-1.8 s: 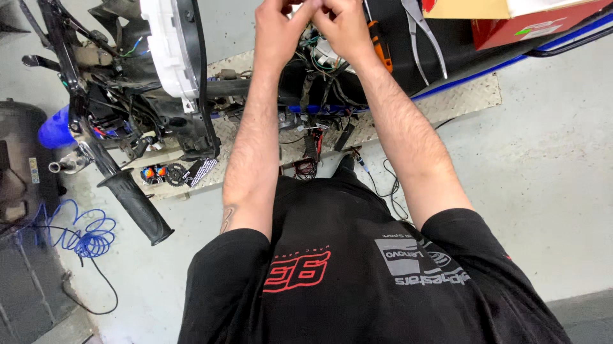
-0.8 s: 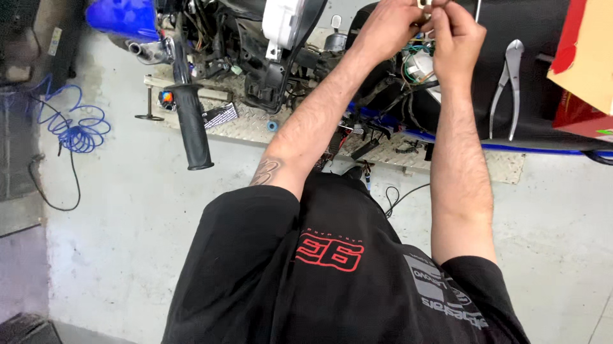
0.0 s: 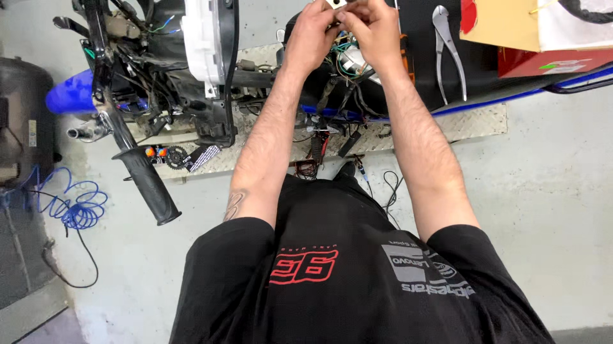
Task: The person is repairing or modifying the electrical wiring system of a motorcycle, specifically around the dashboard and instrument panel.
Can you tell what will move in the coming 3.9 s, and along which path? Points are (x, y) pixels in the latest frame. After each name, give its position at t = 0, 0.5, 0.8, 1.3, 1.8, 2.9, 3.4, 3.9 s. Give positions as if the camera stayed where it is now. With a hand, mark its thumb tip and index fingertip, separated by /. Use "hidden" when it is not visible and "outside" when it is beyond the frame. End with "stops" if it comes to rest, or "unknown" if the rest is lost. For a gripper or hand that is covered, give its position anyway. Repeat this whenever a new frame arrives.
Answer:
right hand: (341, 13)/(342, 0) (334, 15)/(336, 13) (336, 14)/(340, 10) (341, 12)/(344, 9) (342, 12)/(343, 6) (354, 4)/outside (360, 6)/outside (367, 4)/outside

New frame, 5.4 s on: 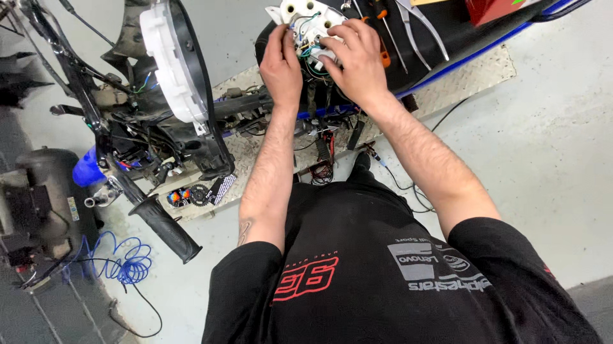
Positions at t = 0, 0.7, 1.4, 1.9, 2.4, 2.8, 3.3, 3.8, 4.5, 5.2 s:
white instrument cluster housing: (311, 29) (308, 27) (314, 30) (326, 30) (329, 39) (325, 39) (323, 52) (330, 57) stops
multicolored wiring harness: (319, 76) (319, 72) (320, 72) (331, 70) (321, 74) (315, 76) (322, 101) (312, 99) (324, 98) (324, 90)
left hand: (290, 37)/(288, 28) (306, 41)/(307, 30) (302, 39)/(302, 33) (304, 40)/(304, 35) (315, 57)/(301, 39) (307, 68)/(299, 56) (306, 91)/(314, 96) (284, 85)/(289, 86) (302, 84)/(309, 84) (309, 76)/(273, 62)
right hand: (320, 56)/(323, 40) (310, 36)/(315, 34) (340, 25)/(343, 26) unknown

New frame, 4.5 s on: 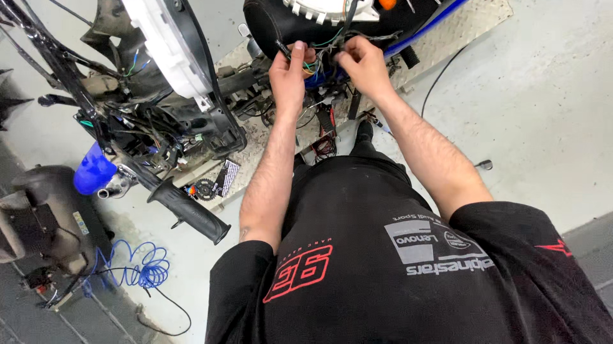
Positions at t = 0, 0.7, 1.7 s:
white instrument cluster housing: (330, 9) (326, 7) outside
multicolored wiring harness: (321, 62) (321, 52) (328, 51)
left hand: (298, 46)/(304, 47) (304, 36)/(262, 26) outside
right hand: (343, 55)/(341, 54) (381, 19)/(386, 12) (356, 12)/outside

